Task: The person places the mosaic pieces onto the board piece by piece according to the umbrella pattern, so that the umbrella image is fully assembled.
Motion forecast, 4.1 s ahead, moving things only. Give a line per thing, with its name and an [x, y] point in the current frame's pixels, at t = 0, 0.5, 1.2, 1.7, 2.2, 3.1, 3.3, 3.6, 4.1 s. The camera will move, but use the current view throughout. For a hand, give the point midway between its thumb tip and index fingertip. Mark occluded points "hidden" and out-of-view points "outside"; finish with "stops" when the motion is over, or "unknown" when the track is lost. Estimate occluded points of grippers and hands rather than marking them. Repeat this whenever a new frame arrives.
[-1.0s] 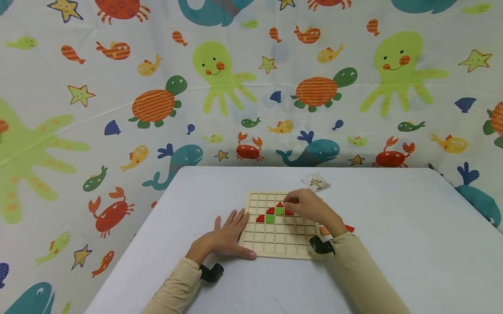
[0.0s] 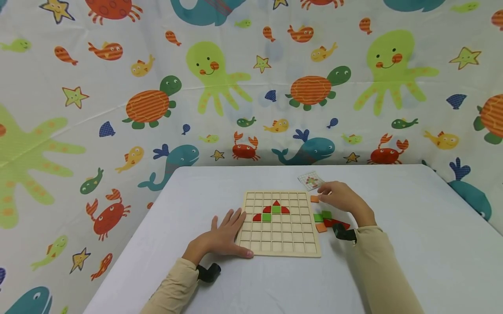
orange square tile: [314, 199] [312, 199] [315, 199] [317, 194] [299, 196] [275, 213] [275, 214] [274, 217] [277, 219]
right hand: [313, 197] [306, 201] [311, 204] [312, 199] [293, 201] [272, 220] [272, 220] [271, 220] [283, 208]

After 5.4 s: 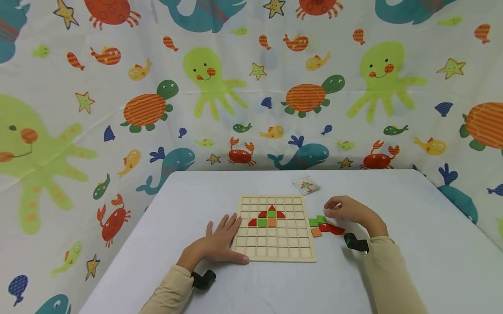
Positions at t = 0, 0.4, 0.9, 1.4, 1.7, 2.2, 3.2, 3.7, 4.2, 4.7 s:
green square tile: [321, 219] [321, 219] [322, 215] [296, 210] [286, 216] [281, 221] stops
right hand: [322, 214] [319, 220] [319, 217] [294, 210] [285, 215] [279, 220] [306, 219] [319, 229] [317, 227] [319, 225]

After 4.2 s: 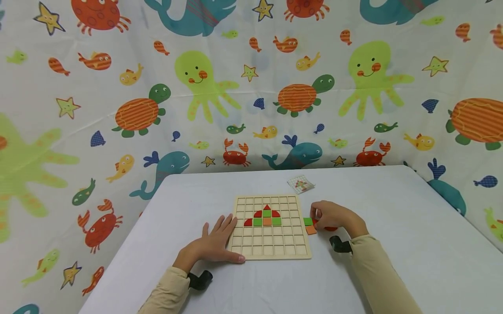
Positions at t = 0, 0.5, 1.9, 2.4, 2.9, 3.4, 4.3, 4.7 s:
red quarter-circle tile: [317, 222] [317, 218] [296, 207] [284, 215] [285, 220] stops
right hand: [311, 225] [313, 223] [293, 208] [281, 217] [282, 221] [283, 224] [318, 223] [327, 226]

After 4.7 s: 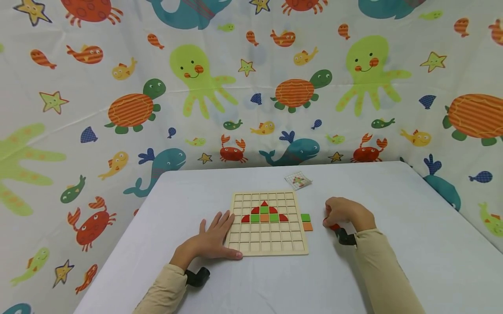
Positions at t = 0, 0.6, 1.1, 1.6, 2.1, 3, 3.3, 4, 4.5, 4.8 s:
green square tile: [306, 217] [306, 217] [305, 217] [305, 212] [287, 208] [265, 227] stops
right hand: [325, 223] [323, 224] [302, 219] [301, 212] [284, 207] [261, 227] [260, 229] [281, 221] [316, 224] [318, 230]

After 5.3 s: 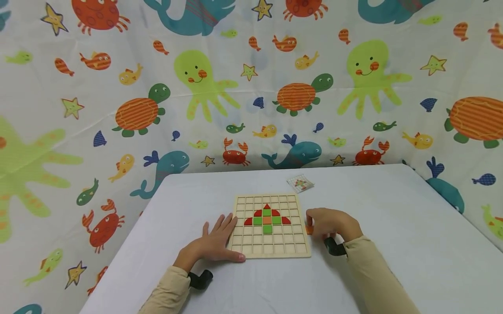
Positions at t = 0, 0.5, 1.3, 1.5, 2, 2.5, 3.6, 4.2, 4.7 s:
orange square tile: [310, 229] [308, 223] [284, 208] [279, 210] [266, 224] [265, 235] [266, 238] stops
right hand: [309, 234] [306, 232] [279, 211] [273, 212] [259, 226] [257, 236] [264, 242] [312, 218] [333, 225]

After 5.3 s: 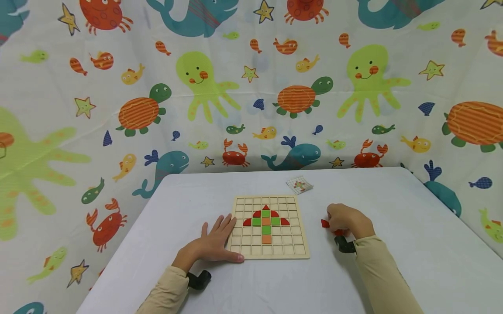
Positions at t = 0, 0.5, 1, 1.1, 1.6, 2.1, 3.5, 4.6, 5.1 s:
red quarter-circle tile: [325, 223] [321, 220] [313, 217] [311, 214] [278, 215] [263, 230] [266, 248] stops
right hand: [329, 228] [320, 225] [312, 221] [308, 218] [273, 218] [258, 232] [263, 249] [338, 229] [331, 231]

